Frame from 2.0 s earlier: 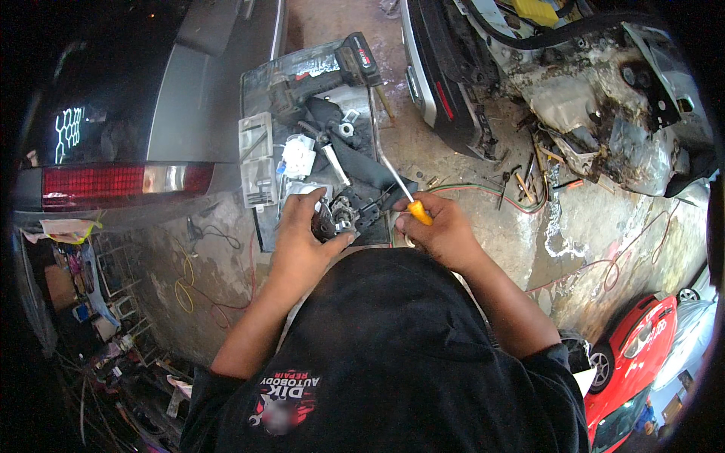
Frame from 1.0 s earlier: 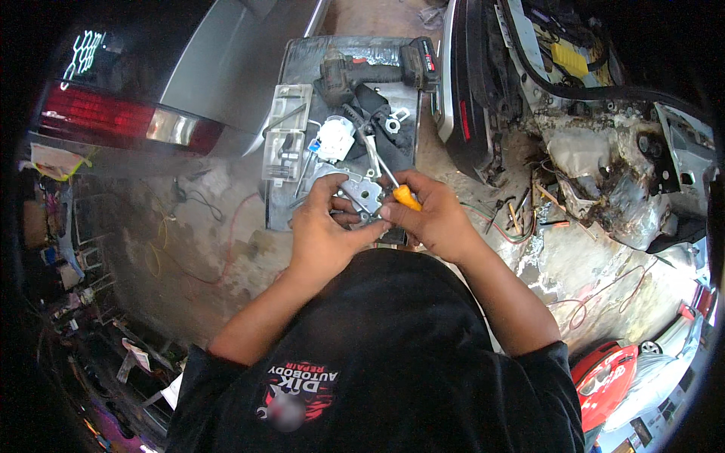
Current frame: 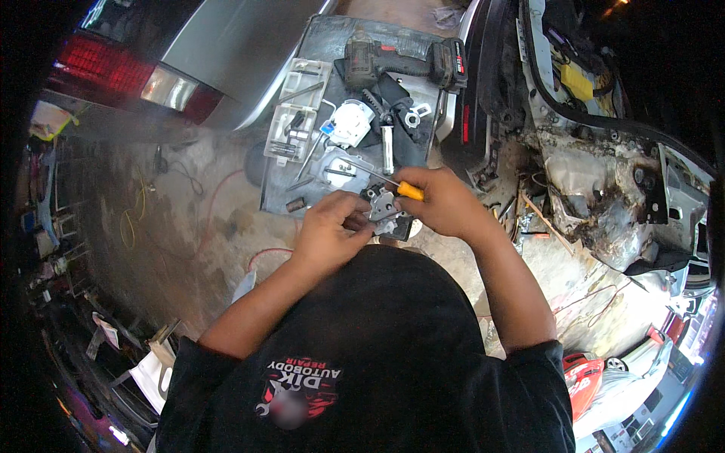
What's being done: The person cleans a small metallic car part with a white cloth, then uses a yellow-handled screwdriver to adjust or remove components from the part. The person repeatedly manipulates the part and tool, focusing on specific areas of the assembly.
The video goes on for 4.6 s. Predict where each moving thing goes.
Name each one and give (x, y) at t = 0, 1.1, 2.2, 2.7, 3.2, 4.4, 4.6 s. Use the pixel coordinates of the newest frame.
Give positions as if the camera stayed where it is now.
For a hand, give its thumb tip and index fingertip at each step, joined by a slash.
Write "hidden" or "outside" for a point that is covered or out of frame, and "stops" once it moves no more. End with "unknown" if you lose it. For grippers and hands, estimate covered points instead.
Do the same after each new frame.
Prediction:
yellow-handled screwdriver: (402, 187) (418, 196) (424, 195) (399, 219) (387, 218) (416, 208) (411, 212)
left hand: (370, 227)/(366, 209) (374, 227)/(369, 191) (378, 223)/(380, 192) (377, 223)/(379, 194) (380, 225)/(381, 192) (381, 224)/(385, 188) (368, 222)/(374, 182)
right hand: (400, 204)/(395, 186) (411, 212)/(412, 191) (410, 212)/(412, 201) (401, 224)/(404, 204) (392, 228)/(392, 202) (413, 227)/(412, 194) (403, 222)/(402, 196)

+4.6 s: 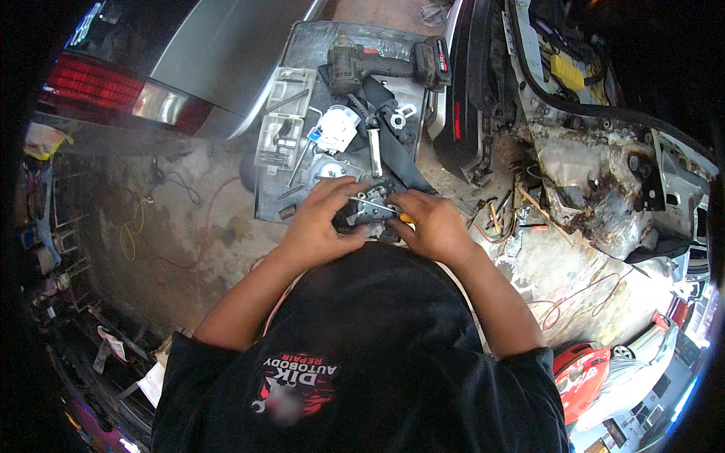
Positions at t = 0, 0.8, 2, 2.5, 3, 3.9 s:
yellow-handled screwdriver: (401, 214) (482, 201) (483, 207) (482, 208) (479, 209) (476, 208)
small metal cover plate: (373, 208) (452, 186) (455, 194) (453, 195) (449, 197) (444, 198)
left hand: (359, 226)/(362, 186) (365, 218)/(369, 200) (354, 213)/(353, 201) (365, 219)/(361, 204) (366, 217)/(366, 200) (365, 215)/(368, 202)
right hand: (393, 224)/(391, 198) (455, 206)/(460, 190) (461, 213)/(465, 198) (461, 214)/(463, 200) (457, 216)/(461, 201) (454, 216)/(457, 199)

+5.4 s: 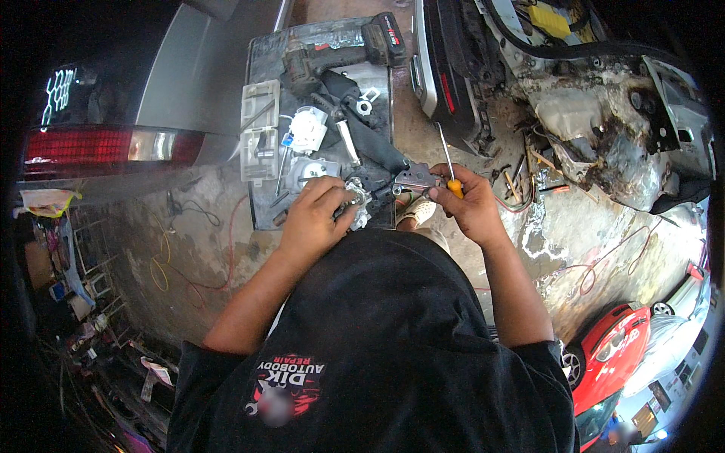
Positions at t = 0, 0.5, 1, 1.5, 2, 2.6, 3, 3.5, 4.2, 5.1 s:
yellow-handled screwdriver: (452, 180) (451, 177) (453, 179) (397, 191) (385, 189) (397, 182) (400, 181) (400, 188) (402, 216) (400, 235)
seat belt retractor with black strap: (358, 200) (358, 200) (359, 201) (348, 204) (352, 204) (358, 198) (358, 203) (357, 200) (341, 211) (318, 227)
small metal cover plate: (416, 178) (415, 176) (417, 178) (360, 203) (357, 201) (360, 199) (358, 200) (359, 199) (346, 224) (324, 241)
left hand: (353, 210)/(348, 197) (356, 210)/(344, 198) (352, 209)/(349, 196) (344, 225)/(335, 180) (355, 222)/(341, 193) (361, 214)/(347, 189) (360, 210)/(344, 189) (364, 212)/(345, 176) (343, 251)/(347, 174) (320, 266)/(316, 197)
right hand: (430, 194)/(431, 178) (429, 190)/(428, 172) (430, 191)/(430, 175) (384, 207)/(376, 184) (379, 203)/(369, 181) (389, 195)/(378, 174) (388, 195)/(384, 177) (384, 205)/(391, 187) (373, 245)/(385, 213) (411, 251)/(406, 225)

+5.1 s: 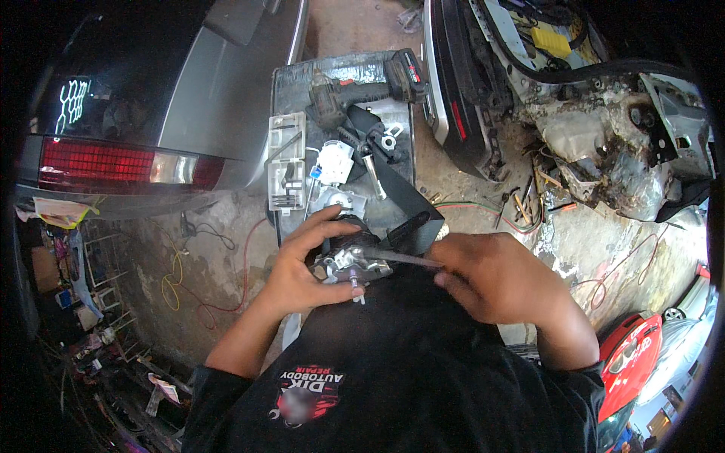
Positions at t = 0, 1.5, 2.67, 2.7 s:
yellow-handled screwdriver: (431, 264) (427, 261) (438, 263) (448, 263)
seat belt retractor with black strap: (352, 257) (345, 272) (354, 274) (352, 274)
small metal cover plate: (358, 270) (350, 285) stops
left hand: (354, 293)/(350, 229) (352, 314)/(345, 229) (355, 313)/(346, 255) (354, 314)/(345, 256)
right hand: (441, 278)/(436, 255) (430, 264)/(426, 248) (413, 287)/(390, 260) (423, 287)/(406, 262)

